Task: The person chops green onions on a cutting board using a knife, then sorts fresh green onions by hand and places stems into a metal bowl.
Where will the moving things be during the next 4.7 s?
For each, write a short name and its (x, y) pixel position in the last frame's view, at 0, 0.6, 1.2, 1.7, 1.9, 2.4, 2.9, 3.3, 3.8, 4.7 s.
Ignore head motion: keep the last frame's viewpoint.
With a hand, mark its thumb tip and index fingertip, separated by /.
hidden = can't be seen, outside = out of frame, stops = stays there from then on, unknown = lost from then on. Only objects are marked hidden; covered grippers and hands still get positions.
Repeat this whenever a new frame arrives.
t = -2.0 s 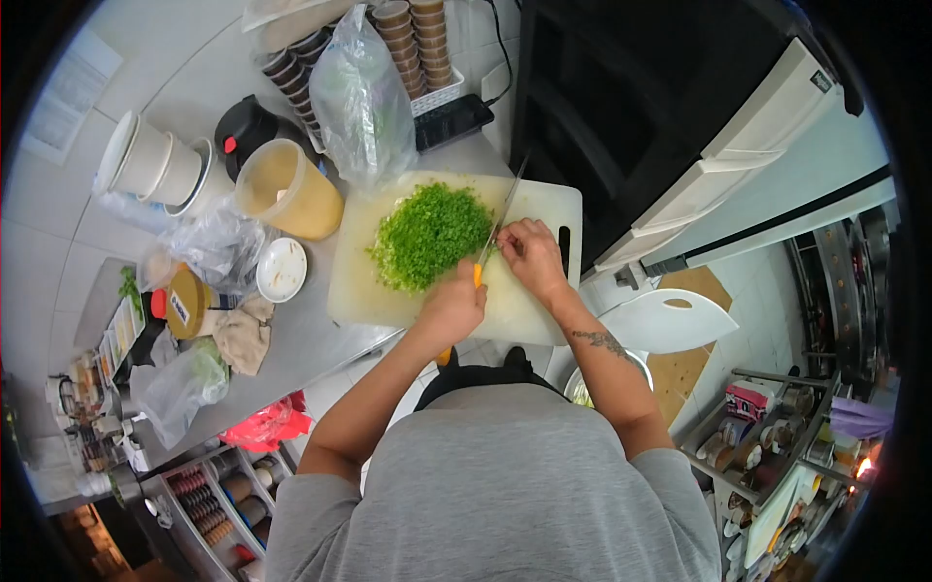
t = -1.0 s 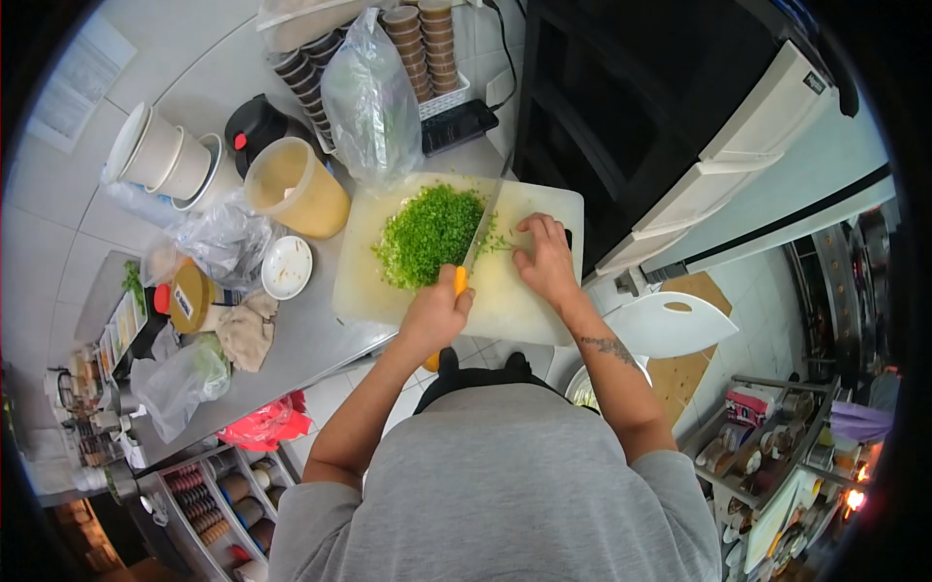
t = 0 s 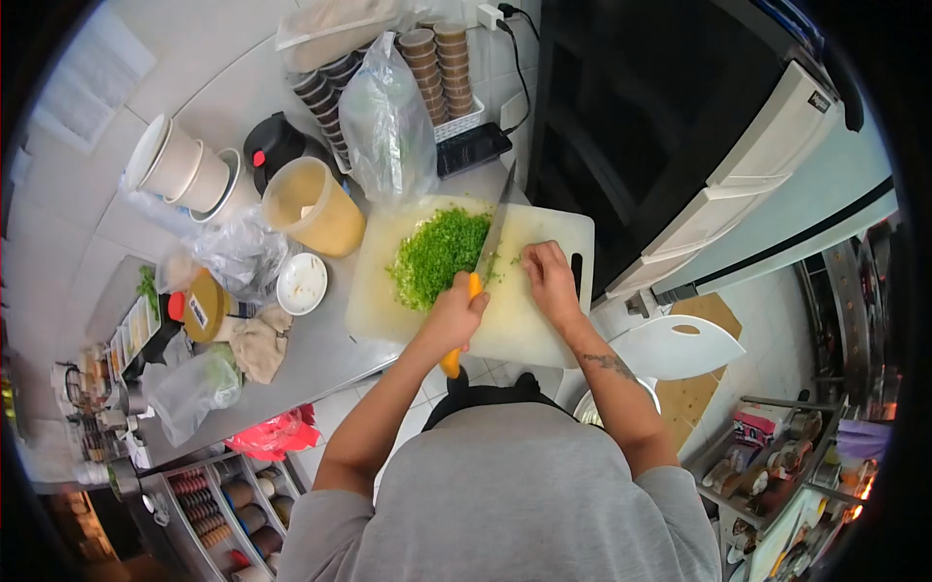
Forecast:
knife with yellow handle: (481, 268) (501, 283) (477, 284) (496, 291) (501, 296) (458, 277) (437, 266) (430, 263) (430, 269) (419, 271)
left hand: (488, 297)/(473, 295) (501, 312)/(486, 303) (477, 323)/(463, 314) (494, 327)/(480, 317) (500, 330)/(484, 319) (461, 322)/(446, 318) (437, 315)/(427, 313) (435, 311)/(420, 302) (433, 319)/(419, 306) (425, 321)/(410, 307)
right hand: (527, 262)/(528, 253) (527, 270)/(528, 267) (608, 279)/(607, 274) (538, 265)/(539, 258) (534, 267)/(538, 260) (557, 250)/(563, 219) (467, 262)/(468, 226) (484, 197)/(469, 188) (481, 206)/(477, 203) (437, 242)/(447, 214)

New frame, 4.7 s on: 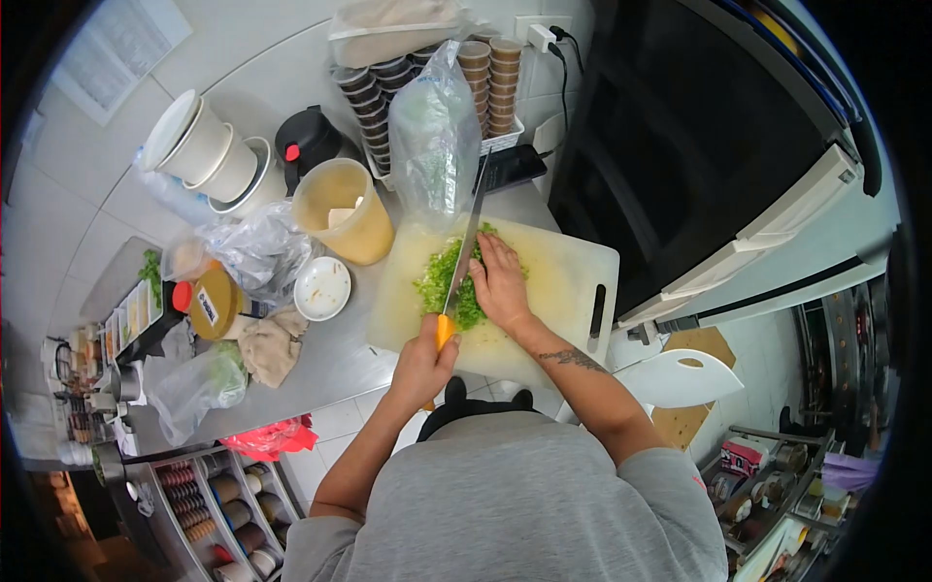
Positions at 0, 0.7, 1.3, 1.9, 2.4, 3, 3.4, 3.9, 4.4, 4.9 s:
knife with yellow handle: (453, 291) (453, 292) (482, 298) (487, 314) (518, 330) (507, 329) (523, 339) (498, 324) (521, 330) (470, 320)
left hand: (457, 341)/(441, 326) (452, 341)/(437, 323) (480, 339)/(474, 336) (486, 342)/(475, 319) (493, 370)/(488, 345) (486, 377)/(477, 356) (505, 382)/(497, 361) (489, 359)/(482, 352) (517, 361)/(509, 357) (465, 360)/(449, 341)
right hand: (472, 262)/(482, 234) (476, 249)/(472, 240) (507, 281)/(518, 244) (546, 287)/(549, 283) (484, 307)/(481, 257) (512, 303)/(545, 256) (471, 269)/(462, 245) (584, 226)/(569, 233) (568, 365)/(571, 360) (516, 288)/(515, 282)

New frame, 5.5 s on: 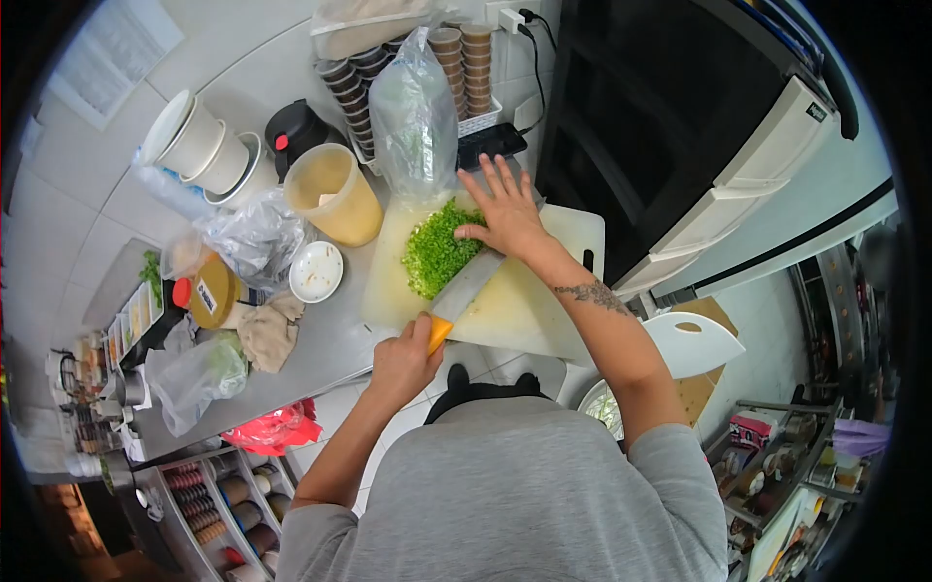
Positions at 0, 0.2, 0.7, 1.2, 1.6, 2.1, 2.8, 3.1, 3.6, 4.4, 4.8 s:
knife with yellow handle: (457, 295) (445, 305) (456, 261) (457, 268) (454, 269) (488, 279) (361, 320) (368, 305) (375, 297) stops
bunch of green onions: hidden hidden hidden hidden hidden hidden hidden (598, 442) (598, 442) (597, 470) (589, 473)
left hand: (441, 348)/(427, 320) (442, 344)/(430, 330) (449, 302)/(451, 304) (451, 315)/(433, 289) (453, 309)/(445, 301) (478, 316)/(478, 319) (359, 367)/(343, 342) (375, 346)/(350, 322) (441, 313)/(444, 296) (601, 374)/(616, 358) (571, 415)/(583, 405)
right hand: (462, 224)/(466, 171) (502, 178)/(498, 157) (474, 281)/(479, 242) (483, 266)/(475, 255) (526, 282)/(532, 278) (520, 271)/(523, 272) (542, 276)/(545, 265) (537, 253)/(531, 258) (630, 330)/(634, 323) (601, 446)/(616, 447) (578, 434)/(607, 437)

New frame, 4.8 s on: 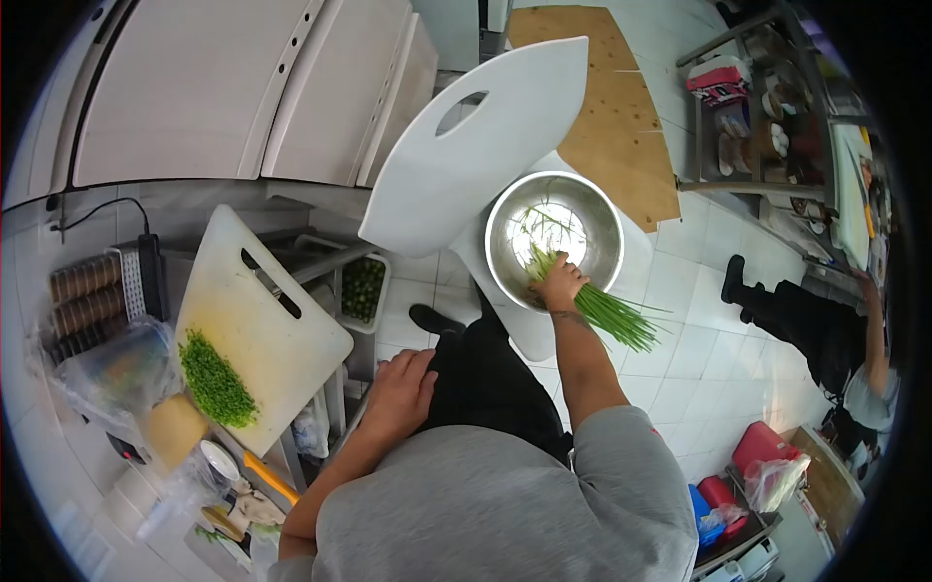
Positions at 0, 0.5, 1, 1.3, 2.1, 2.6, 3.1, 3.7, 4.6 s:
bunch of green onions: (590, 300) (591, 284) (505, 299) (319, 352) (291, 346) (291, 346) (291, 346) (293, 331) (283, 337)
left hand: (430, 377)/(431, 354) (449, 358)/(449, 342) (505, 343)/(469, 276) (307, 360)/(265, 316) (243, 362)/(210, 345) (259, 383)/(234, 359) (234, 406)/(216, 389) (235, 335)/(222, 326) (190, 320)/(184, 319)
right hand: (533, 286)/(566, 255) (567, 268)/(574, 265) (476, 262)/(478, 257) (197, 338)/(224, 301) (498, 219)/(502, 223) (538, 275)/(540, 266) (519, 253)/(517, 246) (242, 335)/(228, 304) (238, 328)/(223, 294)

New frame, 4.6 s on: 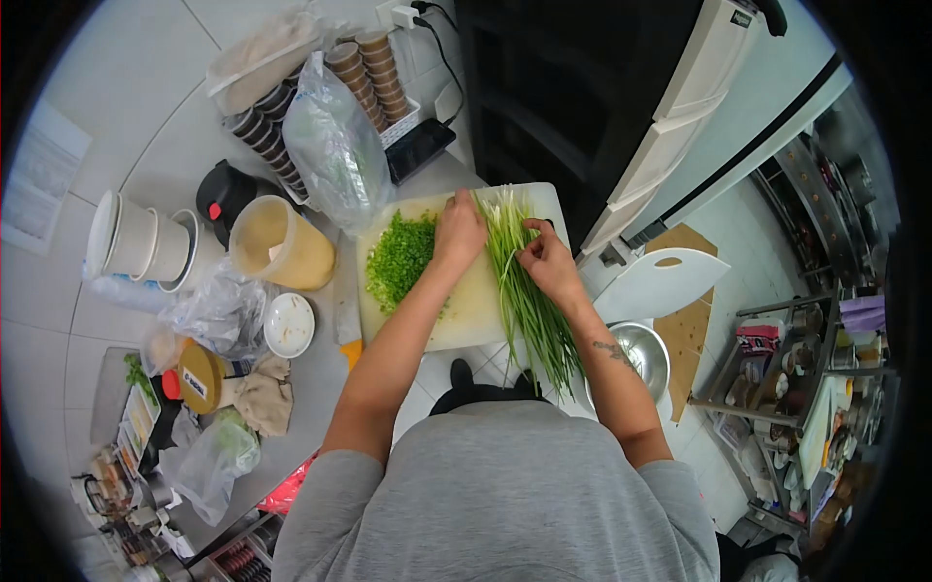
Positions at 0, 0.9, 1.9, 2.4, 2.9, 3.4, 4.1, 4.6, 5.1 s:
bunch of green onions: (524, 288) (524, 289) (552, 276) (561, 261) (566, 219) (532, 209) (550, 263) (543, 262) (543, 266)
left hand: (473, 211)/(468, 206) (485, 226)/(468, 220) (506, 245)/(535, 213) (523, 252)/(533, 239) (536, 246)/(544, 228) (529, 250)/(528, 204) (518, 260)/(534, 242) (472, 263)/(498, 222) (452, 240)/(470, 207)
right hand: (520, 254)/(526, 227) (512, 240)/(547, 231) (521, 259)/(534, 225) (539, 264)/(549, 230) (552, 244)/(541, 229) (499, 248)/(507, 208) (518, 305)/(512, 302) (528, 293)/(538, 226) (508, 298)/(528, 221)

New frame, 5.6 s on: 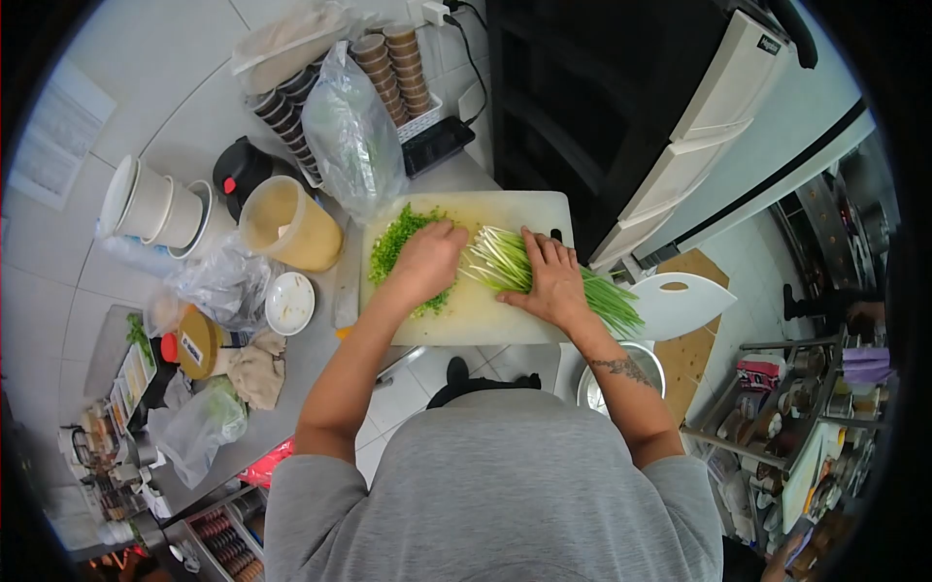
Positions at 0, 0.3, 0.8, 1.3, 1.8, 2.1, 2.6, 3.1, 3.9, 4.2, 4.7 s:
bunch of green onions: (542, 275) (550, 274) (547, 276) (556, 282) (556, 282) (552, 283) (553, 286) (552, 284) (557, 281) (551, 280) (570, 289)
left hand: (456, 257)/(465, 244) (494, 296)/(502, 285) (455, 267)/(462, 255) (472, 267)/(477, 259) (484, 272)/(485, 265) (488, 272)/(491, 263) (490, 283)/(497, 273) (529, 301)/(535, 292) (484, 276)/(505, 234) (483, 269)/(505, 225) (542, 403)/(560, 387)
right hand: (505, 299)/(528, 228) (507, 293)/(517, 229) (509, 284)/(516, 235) (507, 274)/(511, 234) (513, 262)/(511, 237) (529, 247)/(526, 227) (529, 253)/(529, 249) (552, 261)/(554, 254) (516, 294)/(521, 239) (571, 273)/(592, 235) (618, 433)/(614, 441)

